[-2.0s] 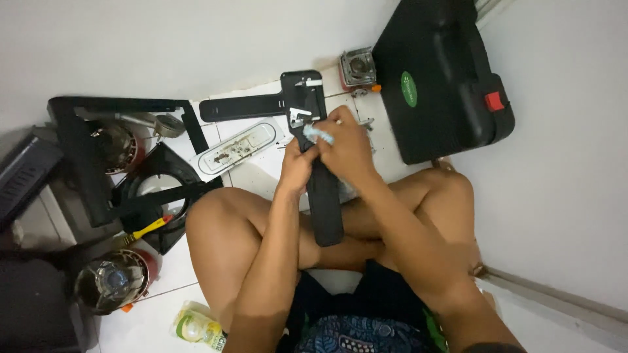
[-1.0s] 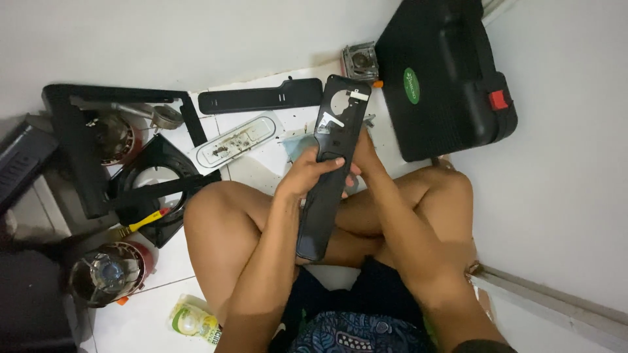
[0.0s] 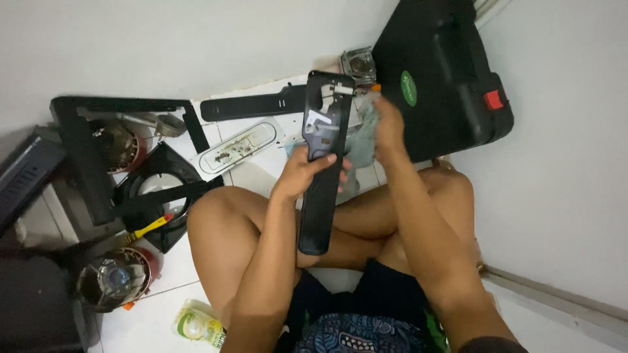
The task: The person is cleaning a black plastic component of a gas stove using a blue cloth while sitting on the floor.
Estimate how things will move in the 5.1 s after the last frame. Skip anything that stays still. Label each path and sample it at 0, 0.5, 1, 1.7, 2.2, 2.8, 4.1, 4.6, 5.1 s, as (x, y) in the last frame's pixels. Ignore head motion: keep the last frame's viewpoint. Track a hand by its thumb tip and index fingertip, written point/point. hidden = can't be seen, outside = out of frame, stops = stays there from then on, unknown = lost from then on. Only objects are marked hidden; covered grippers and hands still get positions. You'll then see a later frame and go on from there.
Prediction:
long black stove front panel: (323, 169) (328, 170) (329, 175) (325, 166) (331, 165) (319, 160) (316, 155) (321, 156) (323, 160)
light blue cloth: (362, 137) (341, 112) (339, 90) (376, 132) (356, 168) (346, 157) (338, 159) (342, 158) (358, 147)
left hand: (338, 156)/(341, 155) (344, 155)/(345, 161) (353, 165)/(352, 166) (334, 151)/(337, 149) (350, 157)/(347, 146) (334, 144)/(328, 135) (318, 143)/(324, 142) (325, 145)/(330, 153) (338, 151)/(343, 161)
right hand: (378, 97)/(372, 98) (340, 113)/(332, 103) (344, 96)/(336, 81) (398, 84)/(399, 79) (349, 98)/(346, 92) (342, 131)/(336, 124) (334, 140)/(339, 132) (337, 134)/(337, 130) (373, 114)/(377, 106)

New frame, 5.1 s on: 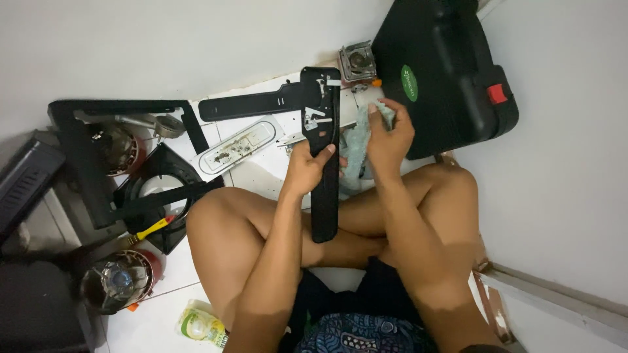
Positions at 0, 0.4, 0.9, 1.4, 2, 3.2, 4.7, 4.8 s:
light blue cloth: (359, 145) (345, 157) (364, 138) (339, 141) (338, 135) (358, 154) (334, 160) (331, 160)
left hand: (339, 150)/(344, 159) (336, 151)/(339, 158) (349, 161)/(350, 164) (338, 156)/(343, 158) (347, 161)/(349, 159) (331, 149)/(331, 152) (302, 129)/(317, 128) (296, 129)/(313, 128)
right hand: (374, 111)/(378, 103) (345, 130)/(345, 122) (376, 106)/(391, 104) (341, 133)/(344, 118) (346, 139)/(344, 106) (377, 138)/(369, 122) (340, 157)/(332, 134) (340, 152)/(328, 131)

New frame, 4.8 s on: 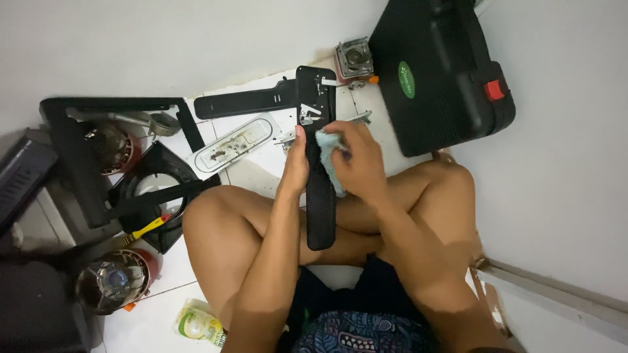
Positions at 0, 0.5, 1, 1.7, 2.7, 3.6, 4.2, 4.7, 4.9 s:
long black stove front panel: (317, 161) (322, 159) (323, 158) (325, 162) (323, 162) (307, 148) (302, 149) (297, 145) (293, 145)
light blue cloth: (330, 157) (349, 162) (354, 160) (342, 158) (362, 151) (349, 158) (338, 162) (354, 193) (352, 182)
left hand: (294, 126)/(312, 125) (320, 128)/(329, 134) (336, 149)/(338, 143) (328, 150)/(333, 144) (333, 150)/(337, 144) (272, 116)/(319, 113) (260, 120)/(316, 123) (249, 116)/(310, 117) (246, 119)/(306, 116)
right hand: (339, 149)/(327, 128) (362, 157)/(355, 136) (369, 149)/(363, 130) (354, 150)/(339, 131) (379, 134)/(372, 118) (343, 172)/(339, 165) (349, 172)/(334, 164) (359, 170)/(356, 186) (382, 153)/(364, 168)

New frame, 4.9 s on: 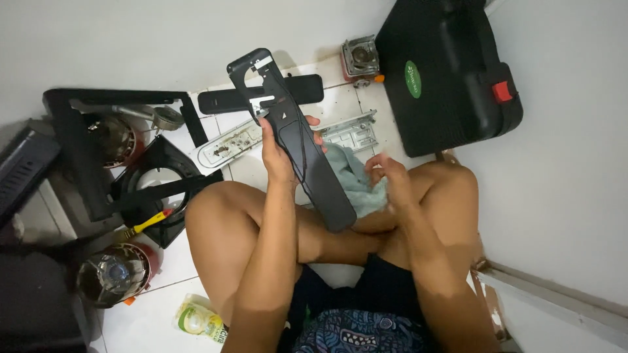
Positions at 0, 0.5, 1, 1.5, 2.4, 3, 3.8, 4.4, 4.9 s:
long black stove front panel: (297, 143) (308, 149) (325, 162) (336, 166) (311, 153) (313, 150) (317, 170) stops
light blue cloth: (355, 181) (367, 164) (358, 152) (361, 184) (367, 193) (361, 217) (356, 214) (352, 203) (347, 212)
left hand: (250, 115)/(311, 114) (265, 118)/(323, 108) (289, 125)/(340, 141) (323, 130)/(349, 142) (266, 123)/(333, 120) (308, 130)/(316, 125) (273, 111)/(259, 96) (288, 113)/(261, 108) (316, 119)/(279, 114)
right hand: (385, 153)/(367, 167) (385, 147)/(384, 141) (353, 137)/(345, 116) (365, 130)/(354, 122) (364, 156)/(352, 162) (345, 195)/(345, 201) (349, 206)/(354, 211) (348, 201)/(359, 204) (344, 205)/(348, 202)

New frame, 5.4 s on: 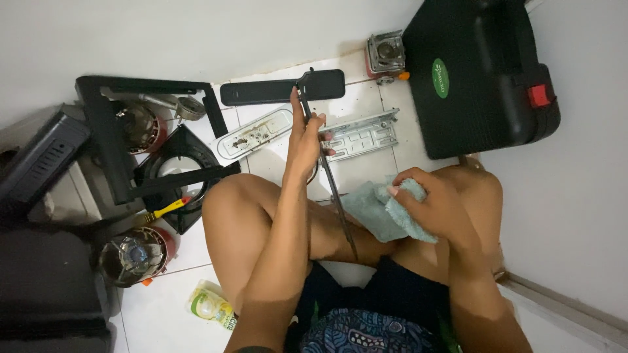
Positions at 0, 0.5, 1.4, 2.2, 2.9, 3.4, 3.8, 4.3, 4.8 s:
long black stove front panel: (327, 172) (327, 175) (326, 177) (327, 139) (320, 170) (335, 152) (326, 146) (318, 138) (324, 144)
light blue cloth: (383, 210) (382, 209) (374, 184) (358, 162) (371, 193) (374, 188) stops
left hand: (321, 114)/(296, 93) (324, 113)/(307, 97) (314, 135)/(318, 94) (322, 143)/(323, 100) (292, 141)/(343, 97) (319, 122)/(339, 51) (306, 110)/(319, 57) (309, 131)/(317, 40) (313, 145)/(326, 53)
right hand: (399, 191)/(394, 184) (396, 188)/(392, 182) (357, 180)/(387, 168) (303, 201)/(319, 180) (390, 197)/(391, 183) (393, 184)/(389, 167) (391, 179)/(387, 167) (389, 174)/(384, 162) (387, 174)/(386, 163)

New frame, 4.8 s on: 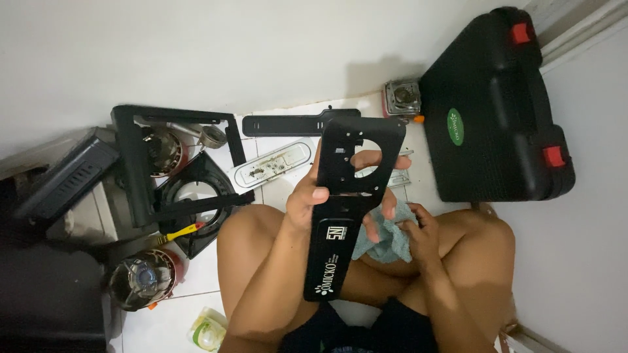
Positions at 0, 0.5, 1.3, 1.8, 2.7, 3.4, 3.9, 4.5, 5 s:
left hand: (331, 211)/(350, 122) (328, 203)/(348, 125) (332, 203)/(348, 132) (337, 205)/(349, 131) (335, 185)/(350, 131) (337, 190)/(351, 130) (337, 189)/(347, 124) (337, 187)/(345, 122) (330, 162)/(339, 114)

